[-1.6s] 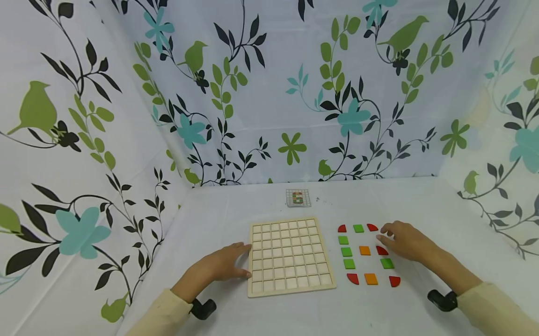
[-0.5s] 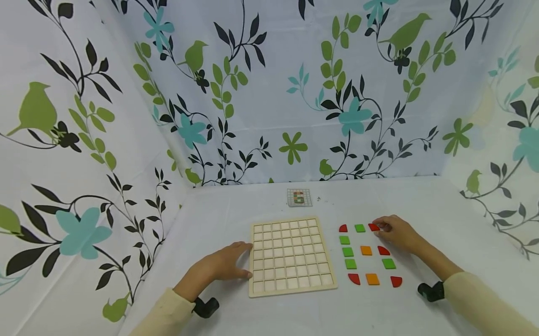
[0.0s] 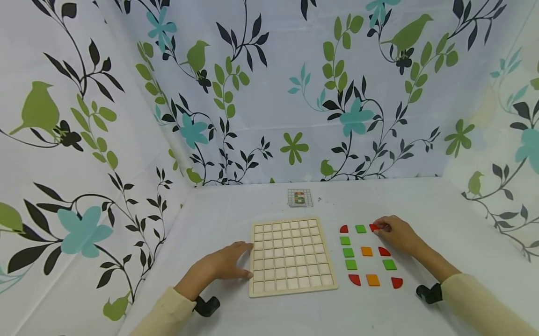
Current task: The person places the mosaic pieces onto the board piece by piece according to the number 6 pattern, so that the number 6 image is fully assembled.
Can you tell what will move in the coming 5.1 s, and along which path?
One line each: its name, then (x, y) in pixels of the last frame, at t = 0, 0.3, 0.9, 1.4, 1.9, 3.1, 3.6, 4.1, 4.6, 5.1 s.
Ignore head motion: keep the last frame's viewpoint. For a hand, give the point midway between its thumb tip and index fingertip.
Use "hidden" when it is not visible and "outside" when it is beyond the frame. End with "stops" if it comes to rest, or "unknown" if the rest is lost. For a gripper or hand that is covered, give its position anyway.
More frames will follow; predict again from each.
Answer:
red quarter-circle mosaic tile: (374, 227) (375, 226) (365, 223) (348, 223) (328, 226) (298, 230) stops
right hand: (370, 229) (370, 229) (360, 226) (342, 226) (323, 228) (294, 233) (291, 234) (289, 235) (289, 237) (297, 226)

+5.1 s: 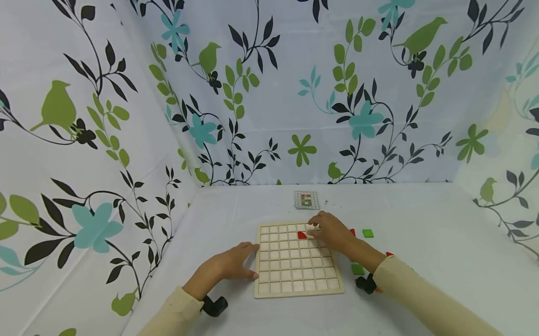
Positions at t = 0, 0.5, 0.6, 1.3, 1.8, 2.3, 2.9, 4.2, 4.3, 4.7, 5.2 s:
green square mosaic tile: (367, 233) (367, 233) (367, 233) (367, 233) (367, 233) (368, 234) (369, 233) (345, 226) (343, 226) (335, 227) (323, 228)
right hand: (304, 228) (328, 219) (332, 219) (360, 224) (363, 232) (363, 233) (363, 233) (340, 226) (339, 226) (331, 226) (318, 228)

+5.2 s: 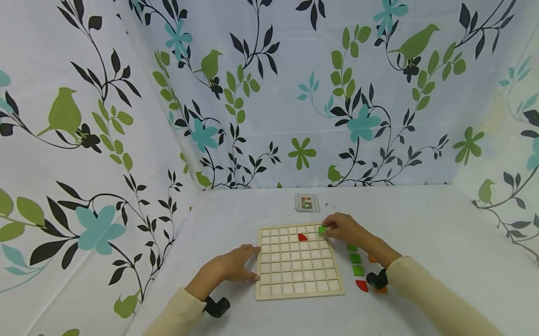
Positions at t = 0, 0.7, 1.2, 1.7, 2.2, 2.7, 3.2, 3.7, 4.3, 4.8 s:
green square mosaic tile: (323, 230) (305, 234) (298, 237) (295, 238) stops
right hand: (318, 229) (301, 233) (292, 236) (291, 238) (288, 239) (288, 235) (307, 225) (331, 222) (346, 233) (346, 235)

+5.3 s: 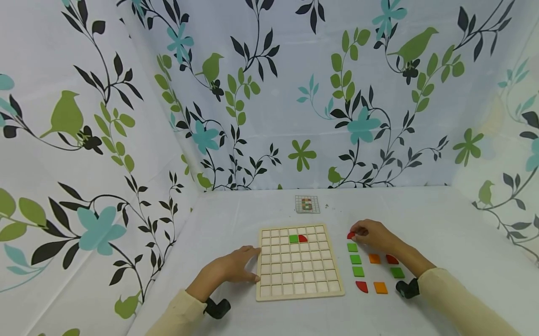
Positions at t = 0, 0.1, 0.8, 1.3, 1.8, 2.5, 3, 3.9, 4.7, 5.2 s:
red quarter-circle mosaic tile: (351, 235) (351, 234) (333, 230) (316, 229) (301, 233) (287, 235) (286, 238) stops
right hand: (346, 236) (345, 235) (328, 230) (311, 229) (297, 232) (283, 237) (282, 239) (280, 243) (281, 242) (293, 234)

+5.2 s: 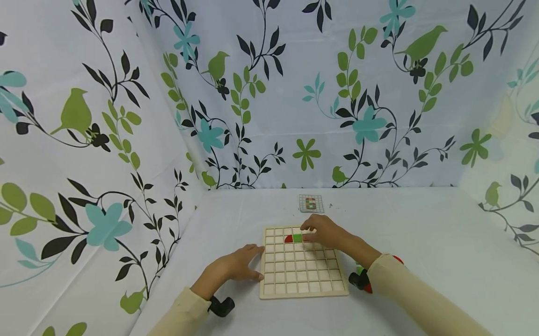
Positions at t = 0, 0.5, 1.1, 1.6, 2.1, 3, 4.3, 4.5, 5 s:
green square mosaic tile: (356, 247) (356, 247) (356, 247) (356, 247) (356, 247) (357, 247) (349, 241) (342, 239) (322, 237)
right hand: (297, 233) (329, 227) (352, 242) (351, 248) (352, 248) (351, 248) (344, 241) (337, 239) (317, 237)

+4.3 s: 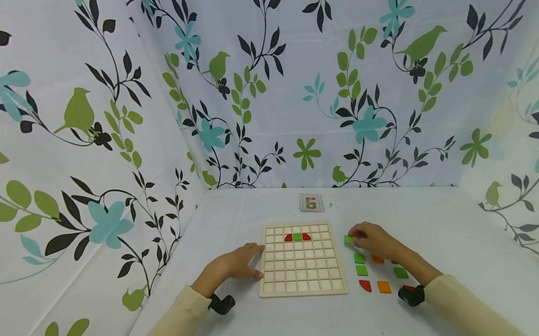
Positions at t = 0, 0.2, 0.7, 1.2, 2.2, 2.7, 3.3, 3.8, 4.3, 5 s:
green square mosaic tile: (349, 240) (341, 239) (322, 236) (303, 238) (292, 244) (290, 246) stops
right hand: (344, 240) (336, 238) (317, 236) (299, 238) (288, 244) (284, 246) (283, 247) (280, 248) (307, 239) (375, 241)

